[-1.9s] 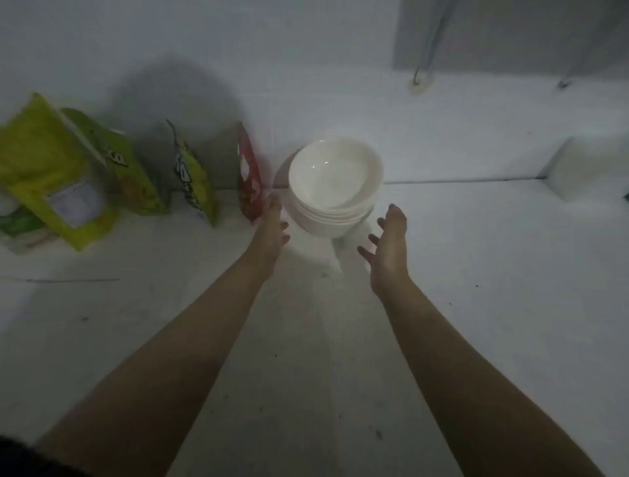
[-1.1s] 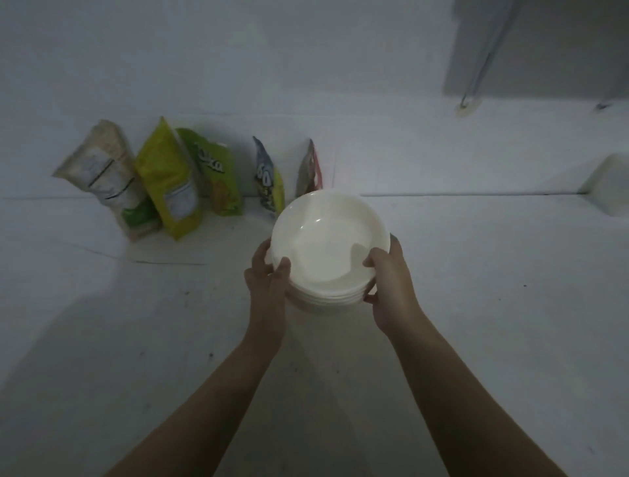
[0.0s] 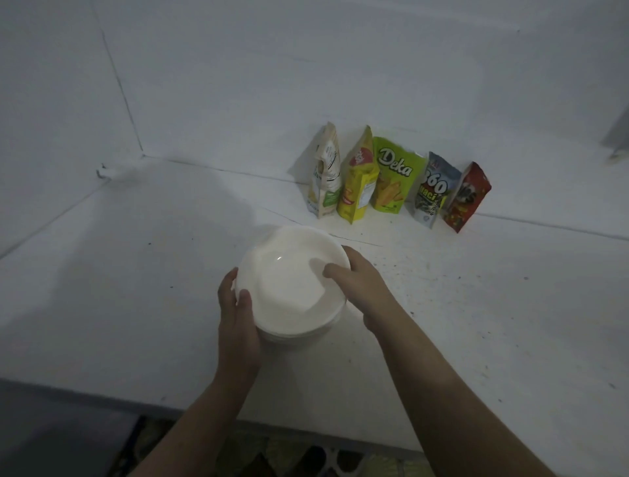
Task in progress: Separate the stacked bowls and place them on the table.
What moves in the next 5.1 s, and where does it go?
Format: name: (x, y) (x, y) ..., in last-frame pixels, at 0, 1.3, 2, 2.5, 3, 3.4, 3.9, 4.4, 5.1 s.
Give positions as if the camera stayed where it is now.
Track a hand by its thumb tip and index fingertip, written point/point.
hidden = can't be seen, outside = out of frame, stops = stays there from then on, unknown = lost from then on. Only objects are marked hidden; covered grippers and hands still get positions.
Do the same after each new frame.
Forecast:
small white bowl: (293, 280) (419, 245) (567, 285) stops
small white bowl: hidden hidden (476, 300) (472, 302) (469, 298) (466, 258) (459, 269) (457, 264) (457, 264)
small white bowl: hidden hidden hidden hidden hidden (422, 294) (408, 292) (415, 302) (427, 238)
left hand: (245, 287)/(236, 266) (421, 257)/(394, 234) (495, 305)/(457, 297) (489, 305)/(461, 296) (478, 294)/(455, 286) (411, 290)/(401, 287) (393, 287)/(378, 285) (398, 295)/(383, 293) (374, 241)/(360, 236)
right hand: (326, 268)/(322, 246) (490, 235)/(487, 210) outside (615, 320)/(589, 324) (532, 299)/(533, 280) (530, 267)/(517, 258) (497, 286)/(483, 290) (477, 296)/(473, 293) (485, 242)/(483, 223)

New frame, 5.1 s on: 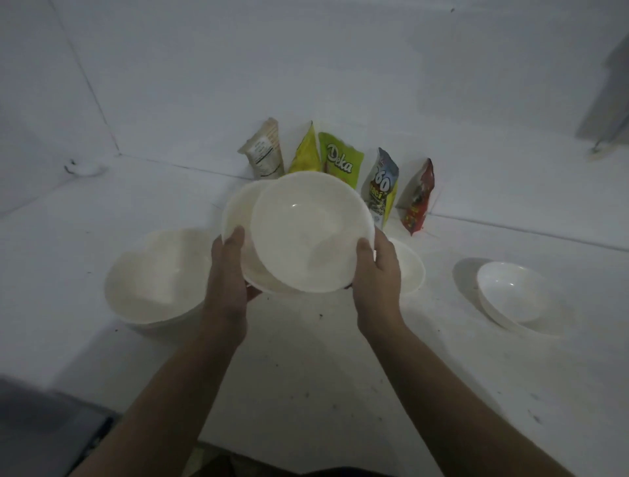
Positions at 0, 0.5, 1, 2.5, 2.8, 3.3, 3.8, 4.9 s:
small white bowl: (313, 232) (277, 213) (267, 235) stops
small white bowl: (246, 231) (167, 181) (177, 214) (171, 217) stops
large white bowl: (162, 277) (162, 277) (162, 277) (207, 281) (226, 303) (248, 303) (234, 277) (329, 265)
large white bowl: hidden hidden hidden (187, 294) (233, 306) (238, 300) (224, 278) (312, 265)
large white bowl: hidden hidden hidden (176, 297) (211, 311) (218, 289) (193, 281) (178, 281)
left hand: (235, 231)/(237, 227) (134, 170)/(139, 179) (141, 199)/(157, 213) (154, 250)/(169, 242) (212, 282)/(224, 247) (203, 267)/(211, 240) (147, 268)/(161, 246) (298, 316)/(317, 234)
right hand: (367, 237)/(363, 217) (293, 237)/(305, 225) (275, 256)/(292, 252) (264, 281)/(260, 284) (260, 260)/(241, 287) (248, 259)/(237, 273) (227, 237)/(228, 264) (303, 259)/(288, 285)

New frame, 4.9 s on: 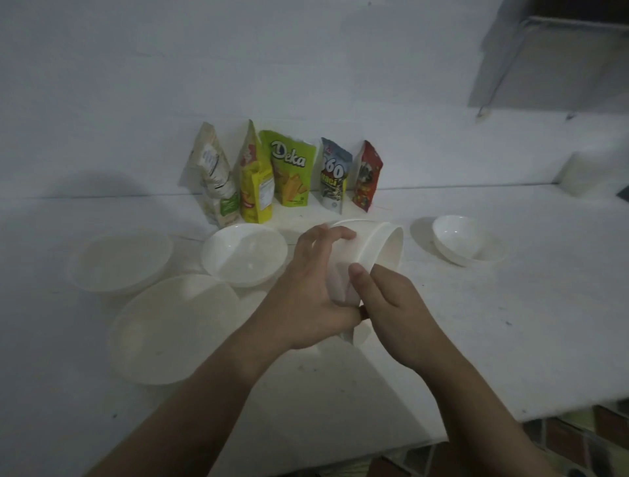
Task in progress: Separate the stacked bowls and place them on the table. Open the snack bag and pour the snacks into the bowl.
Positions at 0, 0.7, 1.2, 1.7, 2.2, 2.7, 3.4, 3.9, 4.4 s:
large white bowl: (383, 258) (493, 277) (474, 288) (483, 286) (483, 286) hidden hidden hidden hidden
large white bowl: (346, 264) (347, 297) (334, 302) (340, 291) stops
jackfruit chips bag: (216, 176) (216, 176) (216, 176) (216, 176) (216, 176) (214, 181) (108, 123) (15, 268) outside
left hand: (368, 314)/(356, 233) (308, 292)/(315, 285) (294, 303)/(292, 292) (303, 293)/(293, 278) (213, 223)/(236, 221) (54, 178)/(75, 174) (18, 168)/(36, 162) outside outside
right hand: (355, 260)/(338, 289) (457, 284)/(475, 303) (446, 313)/(452, 324) (434, 286)/(436, 284) (278, 186)/(285, 197) (190, 141)/(220, 135) (127, 109)/(133, 120) (16, 222)/(23, 254) outside

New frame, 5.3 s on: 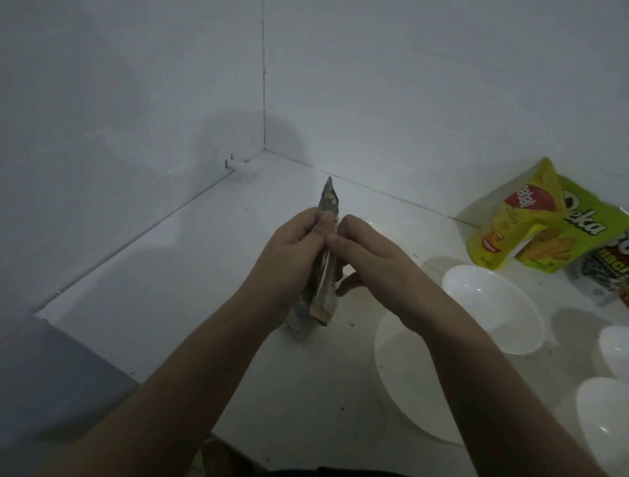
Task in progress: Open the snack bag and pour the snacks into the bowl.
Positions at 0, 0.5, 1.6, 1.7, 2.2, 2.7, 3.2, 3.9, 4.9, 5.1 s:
jackfruit chips bag: (318, 266) (320, 277) (335, 241) (338, 230) (346, 189) (345, 186) (338, 192) (333, 191) (332, 181) (328, 176)
left hand: (330, 217)/(344, 239) (324, 224)/(338, 248) (289, 208)/(285, 219) (286, 224)/(273, 232) (307, 175)/(331, 204) (313, 173)/(327, 181) (317, 166)/(299, 174) (314, 172)/(290, 167) (314, 160)/(289, 155) (312, 155)/(287, 150)
right hand: (328, 235)/(336, 257) (337, 242)/(331, 263) (391, 214)/(391, 232) (393, 202)/(388, 220) (407, 178)/(403, 188) (418, 167)/(406, 165) (408, 193)/(401, 195) (404, 200)/(398, 201) (404, 195)/(396, 196) (403, 188)/(395, 189)

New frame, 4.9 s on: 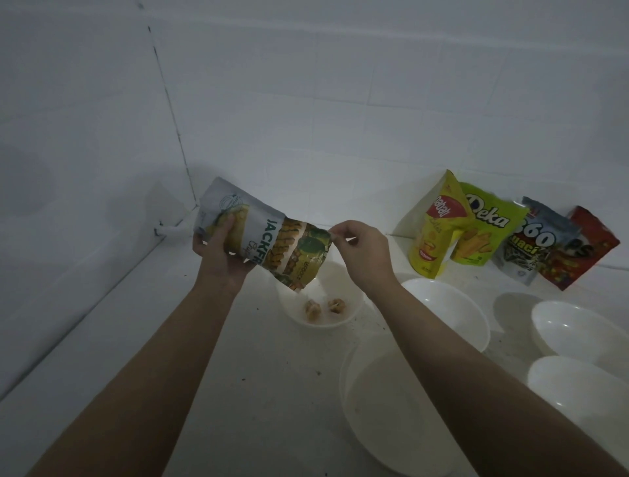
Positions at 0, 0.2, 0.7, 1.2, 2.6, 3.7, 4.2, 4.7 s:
jackfruit chips bag: (263, 234) (259, 230) (263, 227) (257, 230) (251, 232) (399, 248) (395, 247) (407, 243)
left hand: (241, 218)/(217, 214) (237, 214)/(214, 210) (241, 217)/(215, 211) (234, 219)/(211, 216) (225, 221)/(205, 217) (384, 228)/(339, 226) (382, 225)/(337, 219) (396, 226)/(345, 209)
right hand: (335, 232)/(328, 235) (333, 226)/(326, 229) (339, 225)/(331, 227) (331, 225)/(324, 226) (325, 221)/(317, 223) (475, 265)/(469, 265) (473, 269)/(466, 268) (482, 277)/(478, 276)

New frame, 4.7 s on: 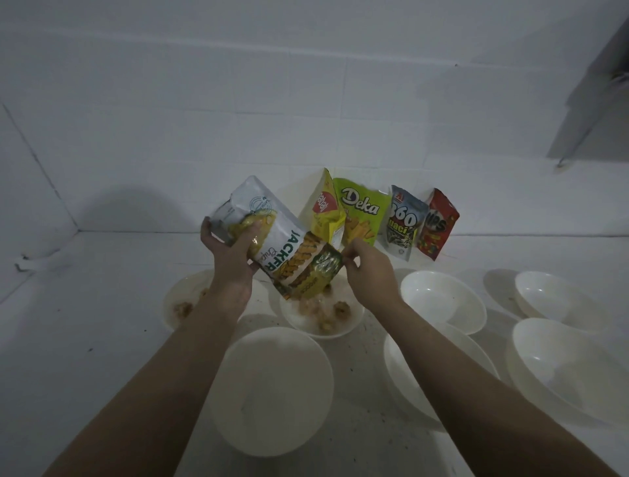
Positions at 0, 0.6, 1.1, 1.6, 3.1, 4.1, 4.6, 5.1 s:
jackfruit chips bag: (277, 241) (286, 234) (321, 239) (326, 243) (343, 246) (395, 249) outside hidden
left hand: (261, 227)/(217, 217) (271, 221)/(223, 201) (293, 208)/(265, 185) (301, 205)/(313, 209) (319, 204)/(329, 201) (346, 200)/(365, 190) outside outside
right hand: (346, 262)/(343, 261) (356, 266)/(353, 268) (358, 243)/(353, 242) (362, 220)/(362, 217) (386, 195)/(379, 192) (438, 230)/(437, 212) outside unknown

